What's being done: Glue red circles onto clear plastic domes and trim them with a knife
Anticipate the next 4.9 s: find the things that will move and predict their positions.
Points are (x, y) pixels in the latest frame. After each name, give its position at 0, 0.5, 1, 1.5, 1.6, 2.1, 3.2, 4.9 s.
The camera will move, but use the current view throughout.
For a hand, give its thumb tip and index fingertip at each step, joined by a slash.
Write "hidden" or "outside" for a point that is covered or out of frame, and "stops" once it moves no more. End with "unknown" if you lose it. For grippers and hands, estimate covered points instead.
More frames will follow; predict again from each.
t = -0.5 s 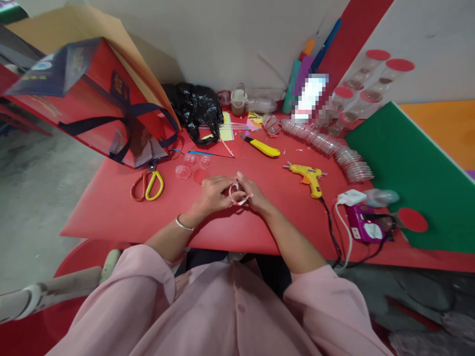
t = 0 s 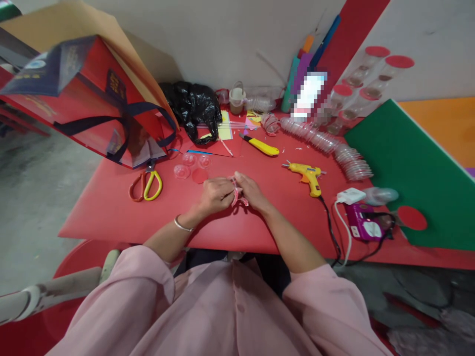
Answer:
clear plastic dome with red circle: (236, 185) (236, 183) (237, 182) (238, 183) (237, 183) (244, 178) (268, 188) (401, 262)
thin plastic rim strip: (239, 200) (235, 195) (230, 196) (232, 193) (231, 194) (226, 184) (220, 181) hidden
left hand: (239, 191)/(229, 199) (241, 194)/(231, 196) (238, 182)/(233, 192) (235, 182)/(236, 186) (235, 182)/(235, 186) (230, 174)/(231, 176) (229, 185)/(231, 187) (282, 214)/(270, 188)
right hand: (236, 172)/(230, 183) (238, 171)/(230, 180) (240, 173)/(235, 178) (241, 172)/(237, 179) (240, 172)/(236, 180) (250, 166)/(242, 168) (269, 191)/(266, 179) (383, 268)/(433, 245)

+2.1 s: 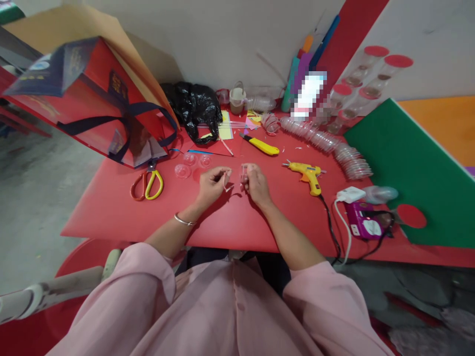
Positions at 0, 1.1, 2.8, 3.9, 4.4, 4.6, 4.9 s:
clear plastic dome with red circle: (244, 177) (269, 187) (399, 257) (271, 193) (271, 192) (269, 179) (248, 172)
left hand: (231, 173)/(231, 175) (230, 184)/(232, 186) (282, 212)/(271, 186) (333, 261)/(342, 285) (237, 177)/(236, 178) (231, 166)/(230, 169) (230, 168)/(232, 166)
right hand: (250, 165)/(242, 167) (269, 189)/(266, 177) (382, 263)/(430, 240) (345, 298)/(383, 284) (266, 195)/(265, 179) (260, 186)/(257, 170) (244, 181)/(242, 165)

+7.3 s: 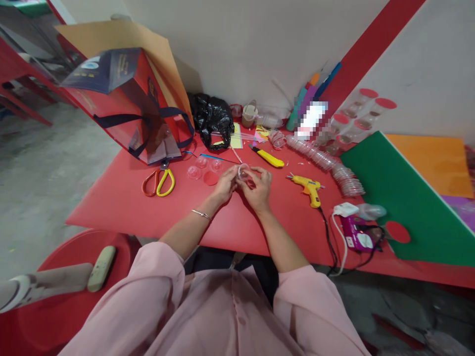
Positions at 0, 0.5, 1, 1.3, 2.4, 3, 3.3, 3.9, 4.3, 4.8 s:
left hand: (239, 166)/(244, 167) (243, 171)/(243, 165) (247, 178)/(244, 165) (248, 179)/(242, 164) (251, 182)/(245, 167) stops
right hand: (239, 180)/(244, 170) (238, 182)/(237, 176) (252, 175)/(248, 170) (253, 174)/(254, 168) (253, 172)/(251, 168) (257, 171)/(249, 169) (253, 175)/(249, 168) stops

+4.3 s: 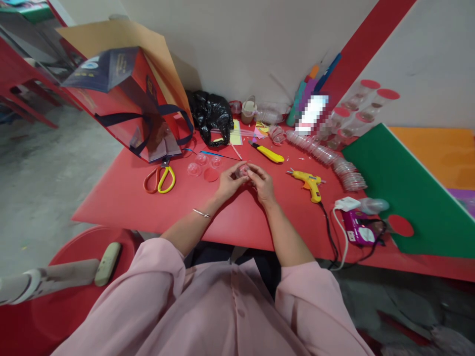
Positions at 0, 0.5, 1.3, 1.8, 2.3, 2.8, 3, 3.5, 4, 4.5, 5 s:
clear plastic dome with red circle: (243, 170) (243, 171) (244, 170) (239, 169) (240, 168) (237, 168) (236, 168) (231, 170) stops
yellow utility knife: (269, 152) (269, 152) (269, 152) (269, 152) (262, 157) (262, 165) (261, 165) (256, 174) (245, 178) (245, 178) (249, 177)
right hand: (249, 171)/(247, 164) (249, 171)/(248, 165) (249, 172)/(247, 165) (264, 164)/(265, 155) (267, 164)/(269, 153) (258, 175)/(267, 163) (258, 174)/(263, 164) (254, 180)/(255, 168) (243, 185)/(245, 172) (245, 184)/(247, 172) (249, 183)/(250, 171)

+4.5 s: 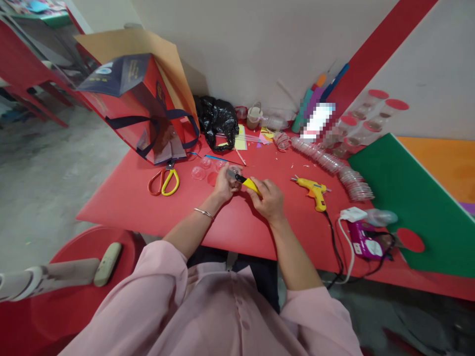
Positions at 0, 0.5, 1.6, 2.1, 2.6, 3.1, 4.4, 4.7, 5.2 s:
left hand: (229, 160)/(240, 169) (229, 161)/(239, 172) (228, 161)/(239, 172) (228, 161)/(237, 172) (227, 161)/(238, 170) (226, 159)/(239, 170) (230, 164)/(237, 171) (232, 170)/(239, 171) (244, 176)/(240, 171)

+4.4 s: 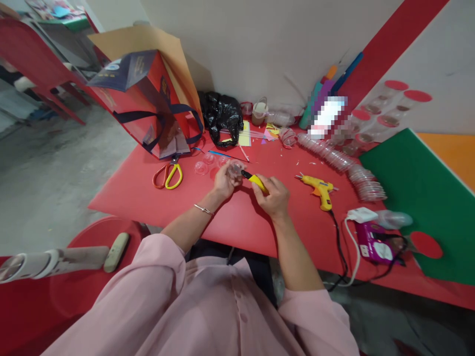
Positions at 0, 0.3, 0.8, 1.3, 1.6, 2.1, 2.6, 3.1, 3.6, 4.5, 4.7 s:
left hand: (231, 159)/(239, 166) (234, 165)/(241, 166) (244, 170)/(242, 166) (243, 171)/(235, 175) (243, 168)/(239, 167) (243, 168)/(236, 171) (241, 168)/(237, 170) (243, 170)/(237, 173) (241, 170)/(236, 171) (244, 168)/(242, 168) (244, 169)/(243, 167)
right hand: (255, 184)/(257, 175) (255, 184)/(257, 175) (256, 184)/(257, 175) (256, 185)/(257, 175) (255, 185)/(255, 176) (262, 180)/(258, 176) stops

